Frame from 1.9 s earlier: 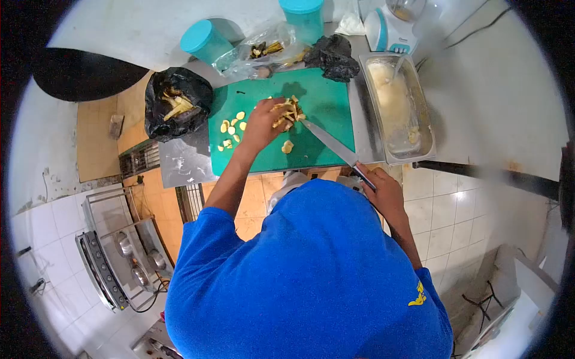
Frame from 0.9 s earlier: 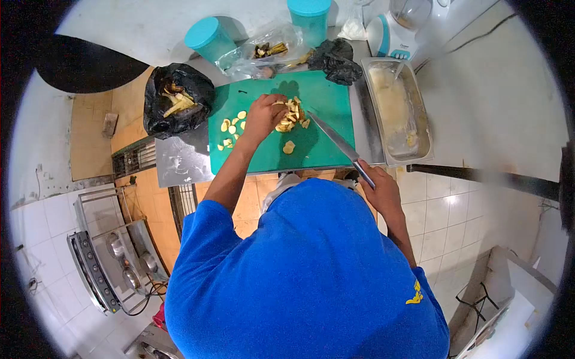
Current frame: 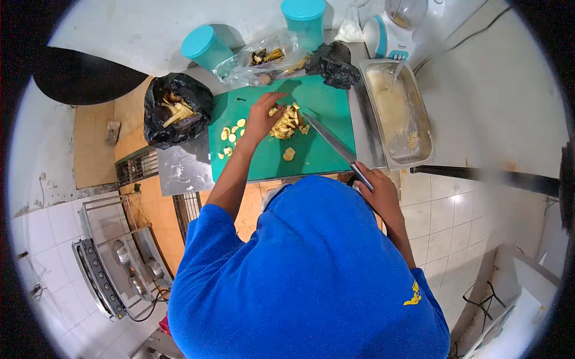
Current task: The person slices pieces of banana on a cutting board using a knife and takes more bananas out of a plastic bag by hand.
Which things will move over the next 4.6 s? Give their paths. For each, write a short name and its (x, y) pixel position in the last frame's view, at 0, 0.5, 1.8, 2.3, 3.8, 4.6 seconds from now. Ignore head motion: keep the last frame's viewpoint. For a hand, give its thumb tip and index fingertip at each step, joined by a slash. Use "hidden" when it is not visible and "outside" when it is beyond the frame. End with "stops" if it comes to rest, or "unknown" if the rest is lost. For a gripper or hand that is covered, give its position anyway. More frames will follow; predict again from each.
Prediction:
large kitchen knife: (340, 147) (344, 148) (339, 168) (334, 172) (330, 170) (329, 171)
left hand: (283, 110)/(286, 95) (283, 109)/(279, 92) (284, 163)/(278, 138) (289, 158)/(281, 142) (287, 159)/(290, 154) (287, 159)/(285, 154)
right hand: (357, 184)/(357, 163) (366, 183)/(364, 160) (361, 189)/(356, 172) (358, 191)/(351, 175) (354, 187)/(346, 171) (352, 187)/(343, 171)

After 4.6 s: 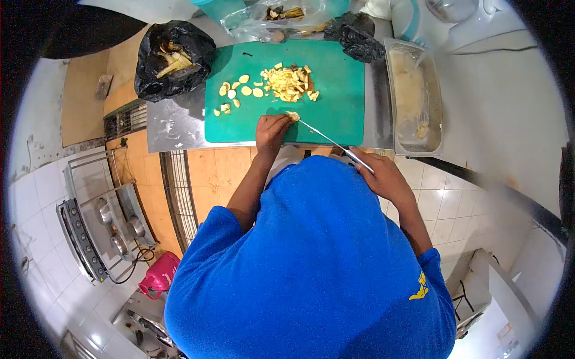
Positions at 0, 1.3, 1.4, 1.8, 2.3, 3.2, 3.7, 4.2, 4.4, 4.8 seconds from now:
large kitchen knife: (336, 144) (331, 144) (332, 145) (331, 144) (351, 158) (329, 146) (328, 144) (370, 155) stops
left hand: (290, 124)/(289, 118) (287, 123)/(286, 119) (287, 123)/(285, 119) (287, 123)/(285, 119) (287, 123)/(283, 118) (287, 124)/(280, 115) (287, 123)/(281, 115) (290, 122)/(296, 112) (289, 120)/(298, 114) (291, 123)/(302, 114)
right hand: (358, 166)/(351, 148) (356, 168)/(349, 151) (355, 167)/(348, 151) (355, 166)/(348, 149) (375, 182)/(368, 164) (357, 170)/(349, 151) (355, 169)/(347, 149) (392, 185)/(388, 164) (395, 183)/(393, 161) (389, 180)/(385, 161)

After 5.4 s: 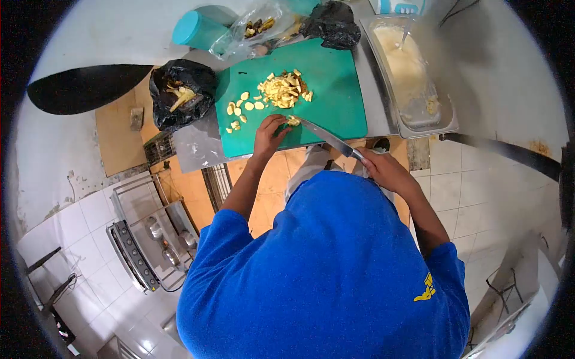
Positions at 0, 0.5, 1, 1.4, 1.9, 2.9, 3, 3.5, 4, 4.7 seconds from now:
large kitchen knife: (336, 144) (326, 145) (322, 125) (327, 128) (332, 130) (345, 119) (346, 118) (347, 119) (346, 127) (297, 139)
small stack of banana slices: hidden hidden hidden hidden hidden (248, 107) (248, 108) (259, 107) (261, 112) (263, 117)
left hand: (289, 130)/(286, 120) (280, 121)/(274, 112) (287, 122)/(267, 96) (289, 115)/(271, 89) (236, 101)/(230, 87) (249, 111)/(249, 102) (247, 113)/(249, 105) (260, 112)/(262, 101) (262, 117)/(258, 106) (266, 127)/(257, 111)
right hand: (365, 159)/(357, 147) (354, 163)/(346, 152) (336, 153)/(332, 132) (338, 168)/(342, 150) (342, 169)/(346, 152) (352, 156)/(356, 139) (353, 157)/(357, 139) (356, 158)/(360, 141) (354, 165)/(359, 147) (316, 164)/(313, 146)

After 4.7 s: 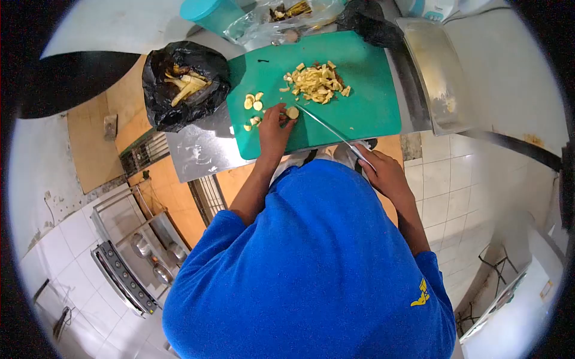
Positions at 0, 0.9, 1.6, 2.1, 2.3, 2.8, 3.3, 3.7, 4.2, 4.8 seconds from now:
right hand: (362, 162)/(357, 144) (357, 166)/(354, 148) (371, 174)/(367, 156) (357, 165)/(352, 145) (356, 165)/(351, 145) (372, 174)/(368, 154) (360, 163)/(355, 144) (357, 162)/(351, 143) (370, 171)/(365, 150) (359, 165)/(351, 144)

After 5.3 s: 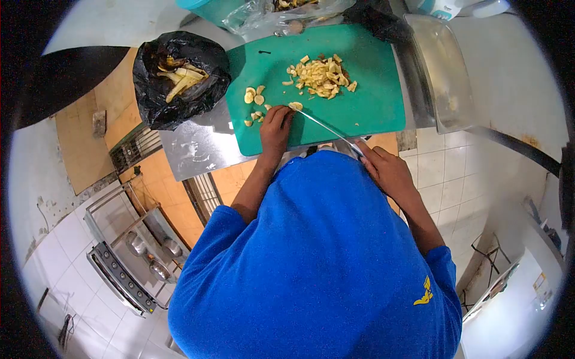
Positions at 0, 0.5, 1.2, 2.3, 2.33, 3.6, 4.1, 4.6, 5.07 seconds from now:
large kitchen knife: (337, 134) (333, 132) (340, 137) (334, 134) (334, 134) (359, 131) (357, 128) (374, 127) (380, 132)
left hand: (291, 115)/(289, 109) (290, 115)/(288, 109) (288, 116)/(283, 110) (287, 116)/(285, 112) (287, 116)/(285, 112) (311, 120)/(309, 94) (310, 105)/(316, 99) (325, 82)/(329, 74) (331, 76)/(338, 51)
right hand: (364, 161)/(358, 140) (360, 159)/(353, 138) (367, 167)/(363, 146) (363, 162)/(357, 141) (363, 162)/(357, 141) (383, 165)/(380, 145) (383, 161)/(377, 141) (389, 167)/(393, 148) (393, 173)/(398, 156)

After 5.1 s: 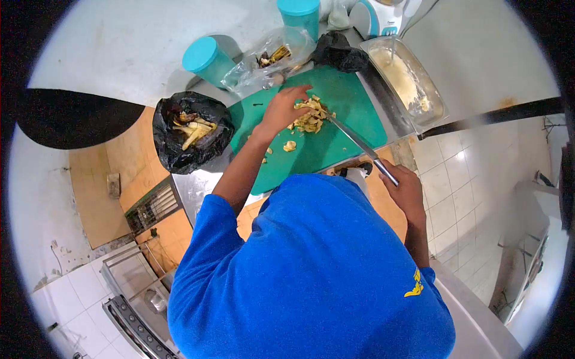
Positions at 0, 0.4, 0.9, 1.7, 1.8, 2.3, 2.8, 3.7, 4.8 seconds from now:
large kitchen knife: (361, 144) (362, 150) (360, 143) (329, 160) (328, 162) (328, 166) (348, 139) (318, 155) (346, 139)
few round banana slices: (254, 141) (254, 141) (254, 141) (254, 141) (254, 141) (254, 141) (255, 141) (257, 141) (282, 157)
left hand: (310, 110)/(311, 89) (291, 138)/(293, 122) (285, 152)/(294, 143) (288, 154)/(282, 141) (288, 154)/(282, 141) (289, 153)/(283, 141) (258, 113)/(251, 102) (253, 150)/(253, 134) (258, 145)/(249, 142)
right hand: (382, 176)/(383, 160) (381, 178)/(381, 163) (380, 170)/(379, 153) (355, 175)/(348, 161) (355, 176)/(348, 166) (357, 182)/(349, 177) (368, 165)/(364, 148) (346, 175)/(339, 161) (379, 143)/(368, 137)

